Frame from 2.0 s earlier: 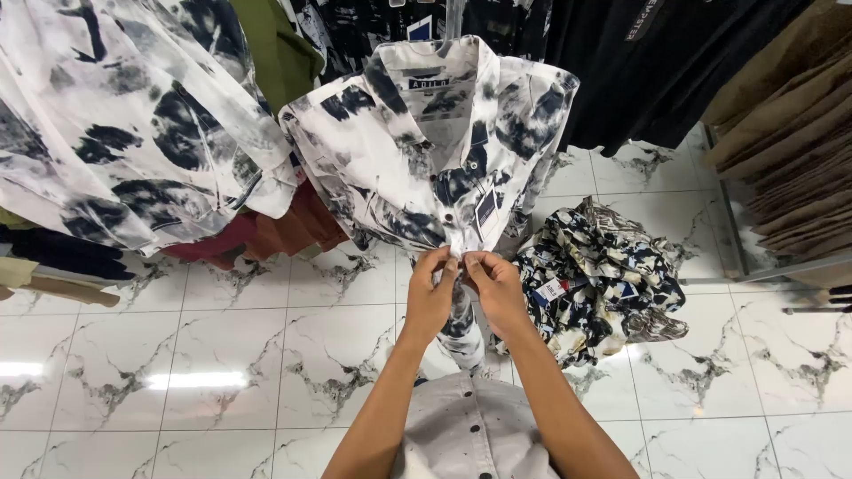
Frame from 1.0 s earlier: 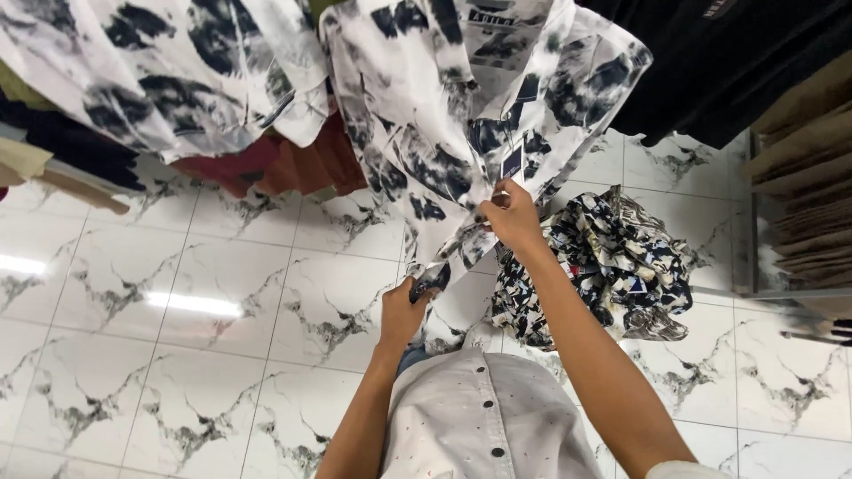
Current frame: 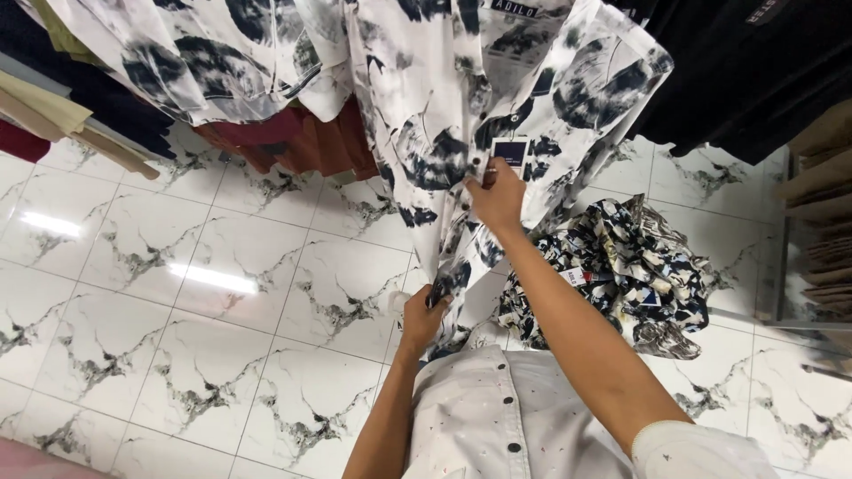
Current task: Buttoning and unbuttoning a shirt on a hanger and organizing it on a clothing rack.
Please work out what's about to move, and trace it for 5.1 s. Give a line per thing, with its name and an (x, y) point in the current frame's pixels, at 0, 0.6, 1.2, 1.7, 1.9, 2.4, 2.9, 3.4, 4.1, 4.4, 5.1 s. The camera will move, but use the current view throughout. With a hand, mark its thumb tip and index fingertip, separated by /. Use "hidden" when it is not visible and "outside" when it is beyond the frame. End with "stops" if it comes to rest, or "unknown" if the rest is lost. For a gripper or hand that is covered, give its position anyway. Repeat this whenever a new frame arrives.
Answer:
white and black patterned shirt on a clear hanger: (482, 120) (491, 109) (498, 94) (486, 85) (478, 87) (476, 80) (486, 76) (513, 94) (516, 82) (510, 83) (502, 73)
left hand: (447, 295)/(442, 302) (461, 233)/(458, 228) (496, 170)/(485, 161) (465, 147)/(475, 126) (441, 126)/(454, 121) (429, 116)/(439, 118) (462, 113)/(465, 107) (489, 124)/(493, 106) (497, 144)/(504, 139) (495, 148)/(502, 142) (502, 141)/(500, 127)
right hand: (465, 182)/(480, 174) (480, 197)/(480, 208) (498, 184)/(503, 183) (506, 155)/(503, 159) (499, 161)/(495, 165) (496, 163)/(497, 173) (515, 159)/(515, 176) (531, 158)/(529, 169) (526, 152)/(520, 166) (513, 142)/(504, 156) (509, 154)/(501, 142)

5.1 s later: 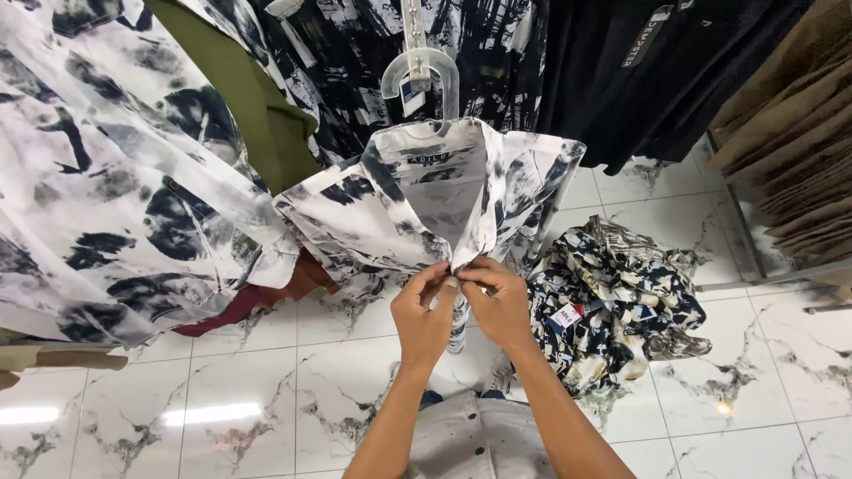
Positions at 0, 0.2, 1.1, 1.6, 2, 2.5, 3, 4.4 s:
left hand: (456, 280)/(450, 266) (463, 280)/(447, 263) (430, 268)/(438, 262) (436, 264)/(442, 258) (437, 268)/(438, 255) (437, 263)/(441, 255) (440, 264)/(444, 256) (443, 258)/(444, 252)
right hand: (467, 283)/(456, 274) (459, 276)/(453, 272) (454, 267)/(450, 259) (457, 270)/(455, 260) (451, 263)/(447, 261) (460, 255)/(450, 261) (465, 250)/(450, 262) (465, 249)/(455, 269)

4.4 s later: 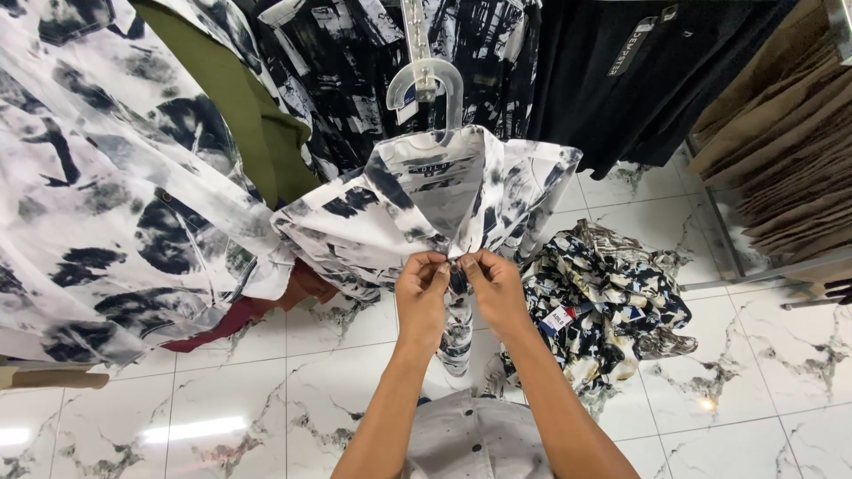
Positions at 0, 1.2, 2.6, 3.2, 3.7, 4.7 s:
white and black patterned shirt on a clear hanger: (434, 224) (427, 220) (418, 229) (418, 230) (422, 231) (431, 222)
left hand: (445, 265)/(447, 259) (422, 234)/(435, 226) (438, 221)/(447, 220) (439, 223)/(448, 224) (435, 220)/(435, 226) (442, 224)/(440, 207)
right hand: (467, 255)/(458, 276) (480, 246)/(483, 256) (449, 232)/(446, 234) (447, 233)/(449, 224) (444, 234)/(450, 225) (448, 224)/(450, 212)

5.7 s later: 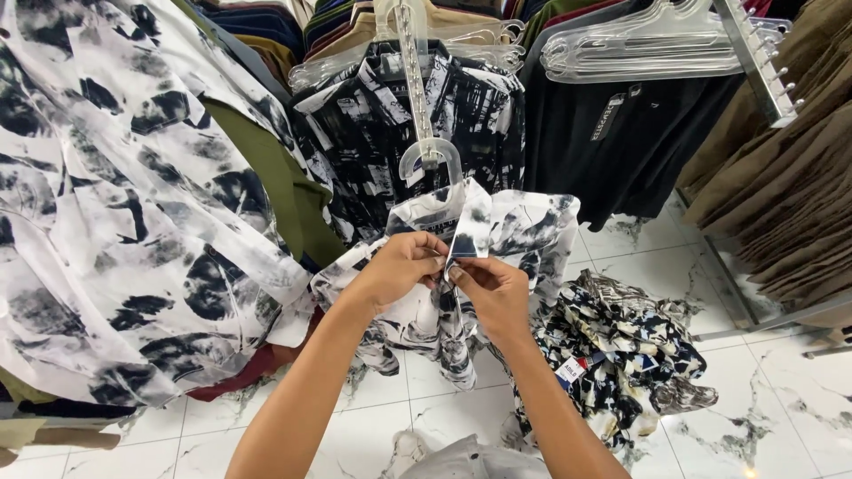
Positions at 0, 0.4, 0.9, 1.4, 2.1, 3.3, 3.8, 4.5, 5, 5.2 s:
white and black patterned shirt on a clear hanger: (445, 269) (443, 266) (440, 265) (441, 269) (442, 264) (441, 268) (430, 257) (443, 260) (444, 272) (447, 275)
left hand: (442, 263)/(448, 256) (443, 266)/(448, 262) (438, 260)/(443, 253) (440, 263)/(446, 254) (444, 261)/(445, 259) (439, 275)/(420, 206) (373, 222)/(379, 207) (346, 259)/(327, 247) (316, 304)/(309, 302) (317, 318)/(309, 315)
right hand: (447, 272)/(453, 260) (446, 273)/(451, 262) (444, 272)/(451, 262) (447, 272)/(451, 262) (449, 269)/(452, 260) (461, 279)/(486, 238) (489, 196)/(483, 179) (554, 241)/(553, 240) (590, 274)/(592, 265) (613, 293)/(614, 287)

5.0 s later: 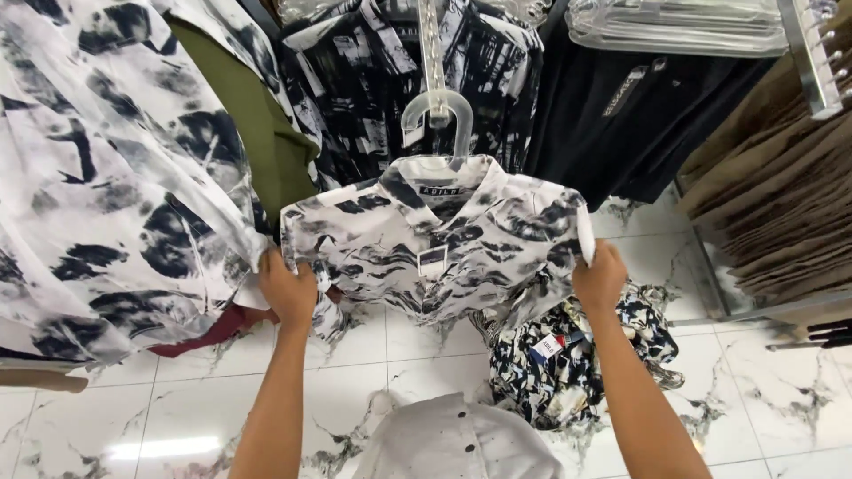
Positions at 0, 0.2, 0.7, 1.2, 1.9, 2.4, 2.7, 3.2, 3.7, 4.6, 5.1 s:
white and black patterned shirt on a clear hanger: (434, 242) (438, 246) (446, 244) (447, 236) (427, 233) (429, 217) (448, 226) (453, 246) (444, 248) (441, 243) (404, 233)
left hand: (295, 266)/(288, 263) (295, 280)/(287, 277) (295, 316)/(279, 316) (354, 370)/(340, 361) (386, 368)/(370, 342) (337, 215)/(282, 173) (326, 274)/(320, 257) (345, 306)/(337, 289) (339, 311)/(337, 315) (329, 304)/(317, 307) (329, 304)/(295, 286)
right hand: (585, 258)/(588, 248) (606, 279)/(607, 273) (601, 280)/(608, 295) (560, 318)/(574, 310) (513, 343)/(531, 328) (530, 199)/(544, 169) (562, 223)/(563, 227) (534, 247)/(549, 237) (545, 292)/(555, 268) (557, 288)/(566, 292) (465, 182)/(501, 121)

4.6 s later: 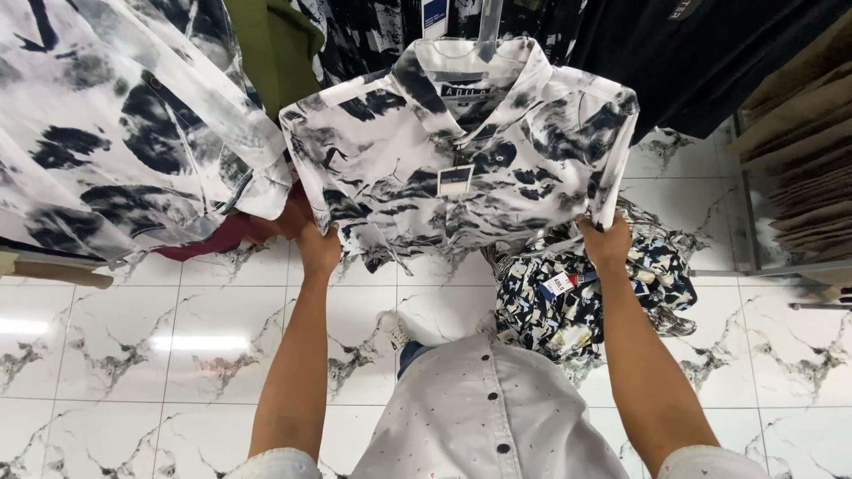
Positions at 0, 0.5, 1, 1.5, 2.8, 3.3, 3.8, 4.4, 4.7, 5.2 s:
white and black patterned shirt on a clear hanger: (458, 162) (416, 144) (421, 124) (446, 155) (445, 168) (424, 138) (436, 175) (438, 208) (438, 207) (451, 222)
left hand: (334, 218)/(323, 220) (331, 216)/(295, 192) (348, 78)/(346, 65) (371, 111)/(369, 81) (341, 254)/(324, 245) (351, 193)/(360, 186) (306, 201)/(312, 197) (304, 193)/(301, 178) (317, 188)/(301, 160) (401, 219)/(396, 218)
right hand: (580, 219)/(589, 224) (488, 75)/outside (516, 85)/(508, 64) (488, 89)/(488, 72) (580, 167)/(648, 133) (451, 58)/(452, 42) (491, 158)/(475, 135) (484, 213)/(462, 199) (484, 214)/(458, 197) (478, 205)/(464, 196)

